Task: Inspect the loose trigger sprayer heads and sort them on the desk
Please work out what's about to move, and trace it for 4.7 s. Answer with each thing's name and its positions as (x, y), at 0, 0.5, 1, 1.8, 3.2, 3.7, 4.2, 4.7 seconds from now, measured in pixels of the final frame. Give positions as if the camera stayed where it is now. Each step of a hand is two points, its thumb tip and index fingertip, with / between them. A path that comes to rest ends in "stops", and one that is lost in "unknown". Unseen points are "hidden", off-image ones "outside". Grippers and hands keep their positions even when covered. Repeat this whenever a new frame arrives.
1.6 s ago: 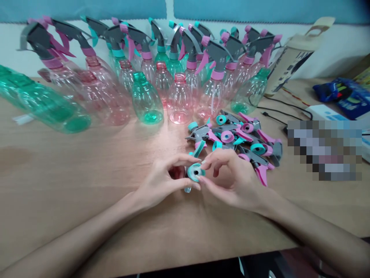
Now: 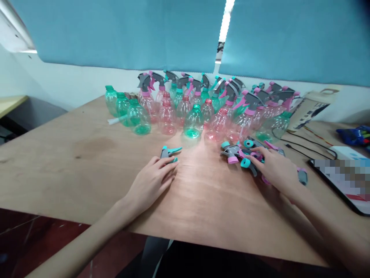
grey and pink trigger sprayer head: (231, 154) (233, 154) (226, 170) (221, 164) (215, 169) (216, 176) (213, 179) (213, 178)
left hand: (174, 175)/(180, 166) (180, 177)/(183, 170) outside (226, 171)/(227, 159) (219, 174)/(222, 164) (221, 179)/(221, 173) stops
right hand: (248, 155)/(252, 153) (243, 161)/(244, 151) (232, 180)/(228, 171) (233, 171)/(228, 162) (224, 175)/(219, 161) (254, 162)/(249, 152) (257, 154)/(251, 147) (249, 148)/(244, 142)

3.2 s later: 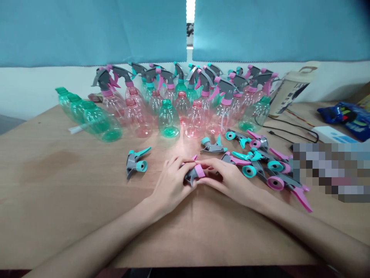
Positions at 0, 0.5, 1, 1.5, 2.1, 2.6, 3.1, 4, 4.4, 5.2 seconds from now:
grey and pink trigger sprayer head: (194, 173) (196, 180) (194, 183) (194, 182) (188, 174) (189, 175) (189, 176) (188, 166) (187, 165) (194, 169)
grey and teal trigger sprayer head: (213, 147) (213, 147) (213, 147) (213, 147) (205, 142) hidden hidden (235, 141) stops
left hand: (197, 179)/(199, 168) (199, 185)/(200, 177) (201, 186)/(200, 180) (201, 185)/(200, 178) (196, 177)/(194, 169) (197, 178)/(195, 170) (197, 179)/(196, 171) (194, 171)/(191, 160) (192, 169)/(192, 157) (194, 175)/(199, 163)
right hand: (200, 182)/(194, 165) (232, 162)/(227, 151) (238, 149)/(233, 142) (229, 144)/(225, 137) (202, 167)/(196, 152) (212, 146)/(211, 143) (208, 140)/(211, 124) (199, 166)/(196, 170) (203, 179)/(194, 180) (198, 170)/(199, 172)

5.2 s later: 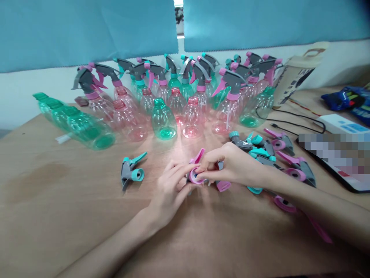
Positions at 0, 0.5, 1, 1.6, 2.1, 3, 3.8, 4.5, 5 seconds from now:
grey and pink trigger sprayer head: (195, 174) (195, 174) (195, 174) (194, 174) (193, 172) (201, 183) stops
white ring gasket: (194, 176) (194, 175) (197, 178) (202, 181) (201, 163) (203, 183) stops
left hand: (195, 181)/(200, 168) (196, 179)/(198, 170) (196, 180)/(199, 172) (195, 182)/(199, 171) (194, 179)/(197, 168) (203, 190)/(202, 186) (201, 191)/(206, 177) stops
right hand: (199, 178)/(201, 179) (199, 177)/(198, 173) (201, 178)/(200, 175) (206, 180)/(210, 182) (203, 170)/(204, 160) (201, 180)/(193, 177) (210, 182)/(207, 180) (214, 181)/(211, 180) (211, 183)/(200, 177)

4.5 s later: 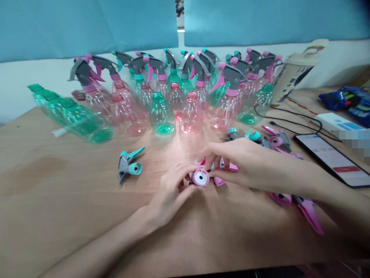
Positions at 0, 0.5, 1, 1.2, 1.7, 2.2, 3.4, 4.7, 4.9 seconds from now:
grey and pink trigger sprayer head: (198, 177) (198, 178) (197, 180) (198, 179) (195, 180) (193, 175) (194, 172) (173, 171) (150, 171)
white ring gasket: (201, 178) (200, 178) (198, 180) (201, 178) hidden hidden hidden (174, 173) (147, 175)
left hand: (197, 185)/(203, 171) (197, 185)/(203, 172) (199, 186)/(201, 182) (198, 186)/(204, 177) (198, 185)/(203, 182) (197, 181)/(202, 177) (193, 178)/(198, 182) (174, 179)/(177, 167) (149, 186)/(152, 170)
right hand: (210, 174)/(208, 173) (208, 176)/(197, 171) (205, 180)/(210, 177) (208, 178)/(215, 175) (204, 180)/(207, 176) (202, 176)/(204, 174) (198, 172)/(195, 174) (205, 174)/(205, 167) (211, 178)/(209, 170)

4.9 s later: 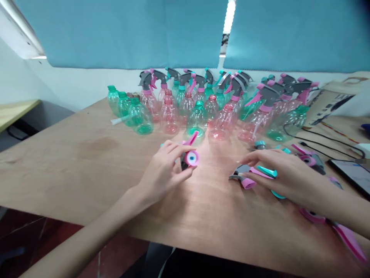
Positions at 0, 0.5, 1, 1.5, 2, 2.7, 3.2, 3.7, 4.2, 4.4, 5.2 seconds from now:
grey and pink trigger sprayer head: (189, 158) (170, 182) (163, 174) stops
grey and pink trigger sprayer head: (243, 176) (243, 176) (243, 176) (243, 172) (233, 173) (233, 174) (232, 174) (230, 171) (226, 168) stops
white ring gasket: hidden hidden hidden (252, 162) (243, 172) (239, 174) (238, 173) (235, 170) (231, 167) stops
left hand: (192, 167)/(196, 155) (173, 182)/(168, 176) unknown
right hand: (244, 172)/(241, 167) (249, 172)/(251, 167) (269, 188)/(270, 182) (260, 166)/(253, 161) (254, 172)/(251, 172) (251, 182)/(244, 175) (249, 191)/(237, 174) (245, 180)/(237, 171) (240, 174)/(240, 178) (238, 178)/(231, 171) (236, 189)/(233, 168)

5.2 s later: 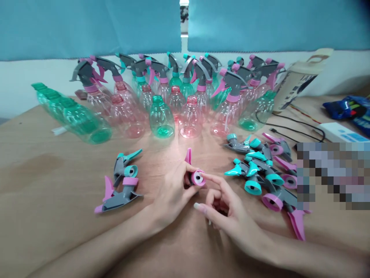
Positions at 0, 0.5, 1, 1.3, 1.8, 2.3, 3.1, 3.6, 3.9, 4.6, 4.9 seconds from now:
grey and pink trigger sprayer head: (195, 178) (198, 180) (201, 182) (200, 181) (201, 182) (200, 178) (202, 178) stops
white ring gasket: (198, 178) (200, 180) (204, 183) (206, 183) (209, 183) (212, 184) (211, 185) (208, 183) stops
left hand: (199, 183)/(198, 178) (199, 185)/(201, 179) (202, 190)/(206, 181) (204, 188)/(206, 180) (203, 188)/(208, 180) (203, 185)/(206, 177) (207, 188)/(209, 178) (208, 189)/(209, 179) (206, 189)/(210, 175) stops
right hand: (199, 208)/(198, 178) (200, 194)/(201, 180) (201, 195)/(203, 184) (201, 193)/(204, 180) (202, 191)/(206, 185) (202, 194)/(209, 188) (208, 189)/(216, 195) (204, 187)/(221, 196) (212, 177)/(224, 190) (210, 186)/(217, 180) (210, 188)/(214, 181)

